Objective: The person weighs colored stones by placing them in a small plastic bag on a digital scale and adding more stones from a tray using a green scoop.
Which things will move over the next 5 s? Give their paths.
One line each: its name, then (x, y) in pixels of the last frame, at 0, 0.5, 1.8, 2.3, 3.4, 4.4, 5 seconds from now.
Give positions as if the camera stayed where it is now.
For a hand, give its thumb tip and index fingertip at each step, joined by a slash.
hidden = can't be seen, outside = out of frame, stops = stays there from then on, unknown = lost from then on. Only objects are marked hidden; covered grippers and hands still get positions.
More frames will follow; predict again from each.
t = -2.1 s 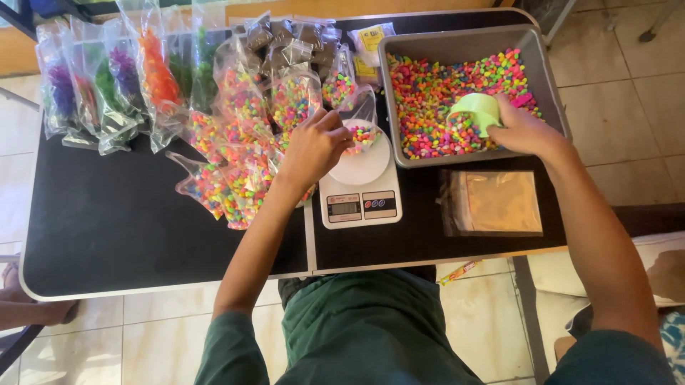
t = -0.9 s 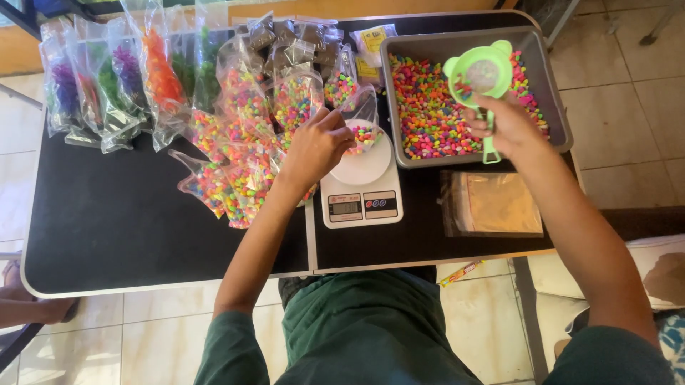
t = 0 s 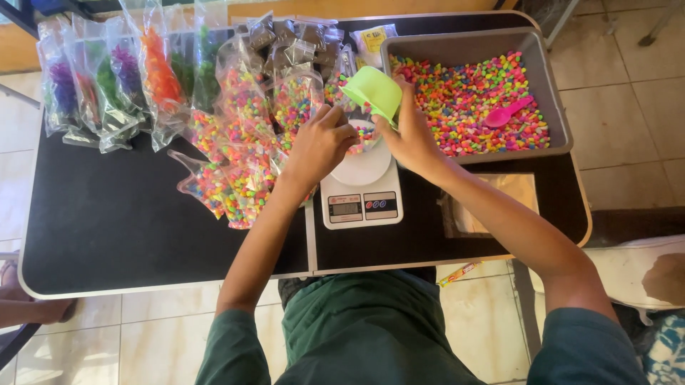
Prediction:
green plastic scoop: (374, 92) (386, 87) (442, 103) (480, 120) (377, 97) (440, 85) (452, 86)
left hand: (357, 139)/(352, 137) (359, 143)/(352, 136) (366, 156)/(369, 138) (363, 155)/(366, 139) (358, 139)/(353, 141) (361, 152)/(359, 135) (330, 205)/(330, 203)
right hand: (375, 118)/(389, 85) (393, 118)/(406, 73) (453, 126)/(461, 93) (490, 146)/(495, 116) (375, 120)/(384, 90) (447, 111)/(466, 72) (459, 113)/(478, 73)

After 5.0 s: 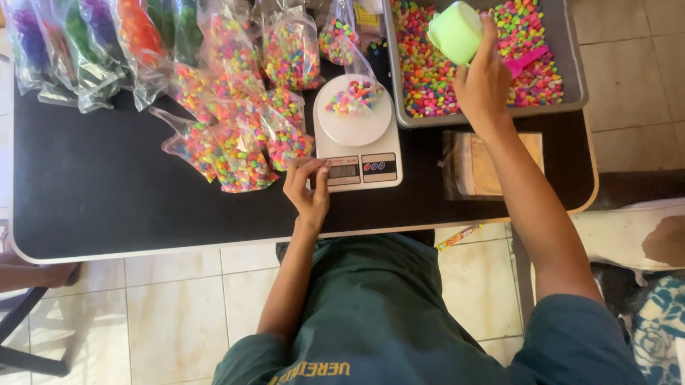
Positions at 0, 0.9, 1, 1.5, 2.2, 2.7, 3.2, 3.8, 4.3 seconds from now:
green plastic scoop: (457, 33) (436, 9) (422, 6) (433, 38) (496, 74) (492, 32) (385, 56) (371, 51) (364, 56)
left hand: (324, 164)/(324, 162) (349, 168)/(348, 160) (367, 166)/(365, 155) (415, 133)/(413, 133) (416, 131)/(412, 132) (381, 126)/(376, 86) (352, 96)/(351, 105) (352, 88)/(350, 95) (348, 87)/(349, 94)
right hand: (464, 64)/(486, 16) (443, 33)/outside (432, 31)/outside (449, 63)/(455, 19) (512, 95)/(517, 62) (488, 58)/(480, 59) (386, 83)/(378, 79) (372, 82)/(382, 51) (388, 87)/(387, 35)

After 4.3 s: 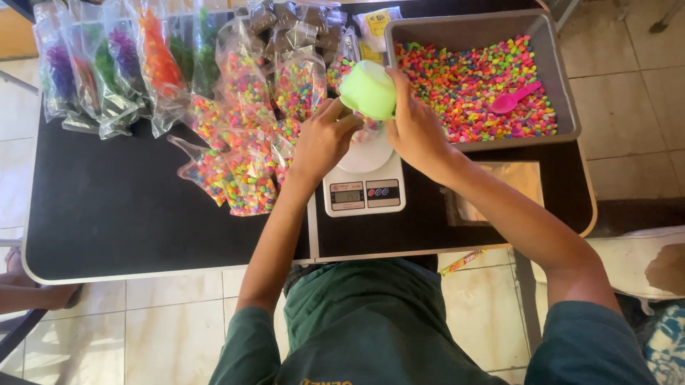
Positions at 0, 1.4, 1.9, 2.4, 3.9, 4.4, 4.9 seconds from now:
green plastic scoop: (369, 91) (442, 45) (427, 69) (468, 104) (400, 82) (375, 92) (374, 89)
left hand: (355, 119)/(355, 125) (412, 182)/(415, 155) (414, 158)/(420, 155) (414, 162)/(419, 160) (355, 125)/(352, 129) (352, 122)/(348, 126) (354, 120)/(349, 124)
right hand: (392, 119)/(391, 74) (444, 67)/(460, 35) (440, 89)/(452, 54) (480, 127)/(489, 92) (403, 109)/(399, 109) (375, 120)/(384, 89) (379, 122)/(391, 74)

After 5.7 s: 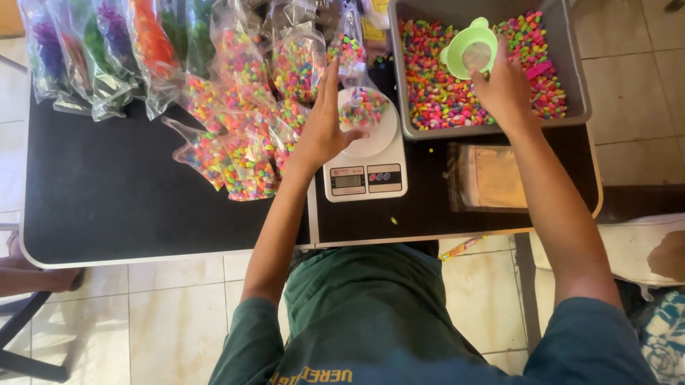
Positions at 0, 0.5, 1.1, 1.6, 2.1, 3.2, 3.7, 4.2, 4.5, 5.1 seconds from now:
green plastic scoop: (471, 52) (474, 51) (474, 51) (474, 51) (474, 51) (474, 51) (474, 51) (470, 50) (452, 26) (433, 49)
left hand: (368, 131)/(337, 59) (374, 132)/(324, 70) (378, 120)/(342, 64) (375, 122)/(360, 80) (368, 126)/(337, 68) (334, 87)/(336, 93) (353, 103)/(361, 86) (421, 150)/(421, 134) (420, 139)/(415, 139) (419, 136)/(415, 138)
right hand: (472, 73)/(500, 35) (437, 134)/(439, 134) (441, 159)/(433, 149) (416, 160)/(417, 161) (369, 100)/(362, 92) (393, 83)/(390, 90) (412, 69)/(420, 59) (469, 80)/(490, 52) (458, 51)/(468, 10) (451, 73)/(443, 33)

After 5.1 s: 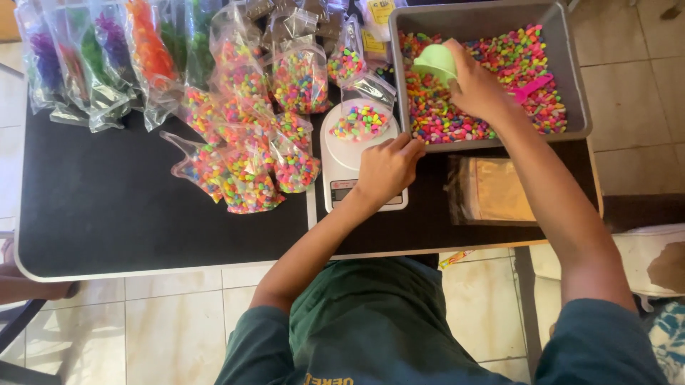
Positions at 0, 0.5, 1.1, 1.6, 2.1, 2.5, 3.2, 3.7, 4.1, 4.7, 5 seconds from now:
green plastic scoop: (436, 64) (464, 94) (489, 57) (416, 59) (385, 70) (385, 71) (386, 69) (383, 66) (386, 61) (435, 35) (423, 47)
left hand: (420, 149)/(417, 150) (421, 147)/(418, 149) (392, 125)/(385, 110) (361, 116)/(360, 127) (368, 117)/(361, 124) (370, 117)/(362, 124) (372, 117)/(363, 123) (371, 116)/(361, 125) (371, 116)/(361, 122) (372, 134)/(363, 109) (374, 133)/(371, 121)
right hand: (452, 85)/(444, 46) (482, 118)/(470, 73) (486, 78)/(498, 59) (414, 86)/(421, 44) (387, 100)/(409, 43) (388, 100)/(409, 46) (390, 95)/(412, 46) (390, 94)/(410, 44) (392, 85)/(415, 36) (430, 57)/(421, 52) (421, 77)/(446, 23)

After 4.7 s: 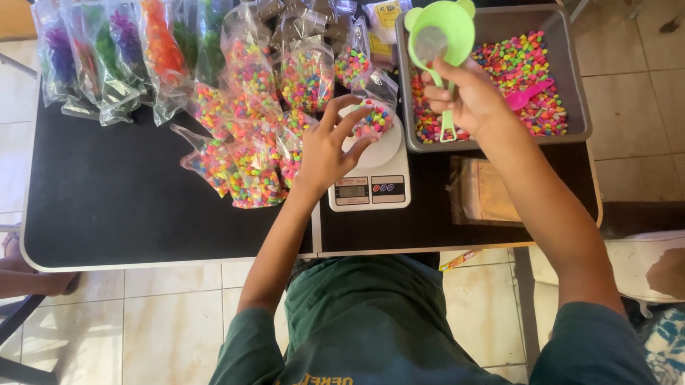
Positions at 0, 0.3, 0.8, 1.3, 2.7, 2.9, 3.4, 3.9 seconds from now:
green plastic scoop: (441, 36) (429, 48) (380, 79) (480, 41) (457, 93) (478, 105) (498, 76) (506, 49)
left hand: (377, 133)/(369, 109) (378, 132)/(376, 121) (376, 126)/(373, 128) (347, 181)/(340, 180) (419, 148)/(423, 151) (422, 148)/(424, 151) (413, 145)/(413, 131) (376, 129)/(370, 108)
right hand: (435, 60)/(426, 55) (425, 79)/(451, 28) (405, 96)/(402, 61) (484, 65)/(504, 25) (469, 119)/(463, 74) (492, 132)/(486, 87) (501, 96)/(528, 55) (497, 74)/(519, 40)

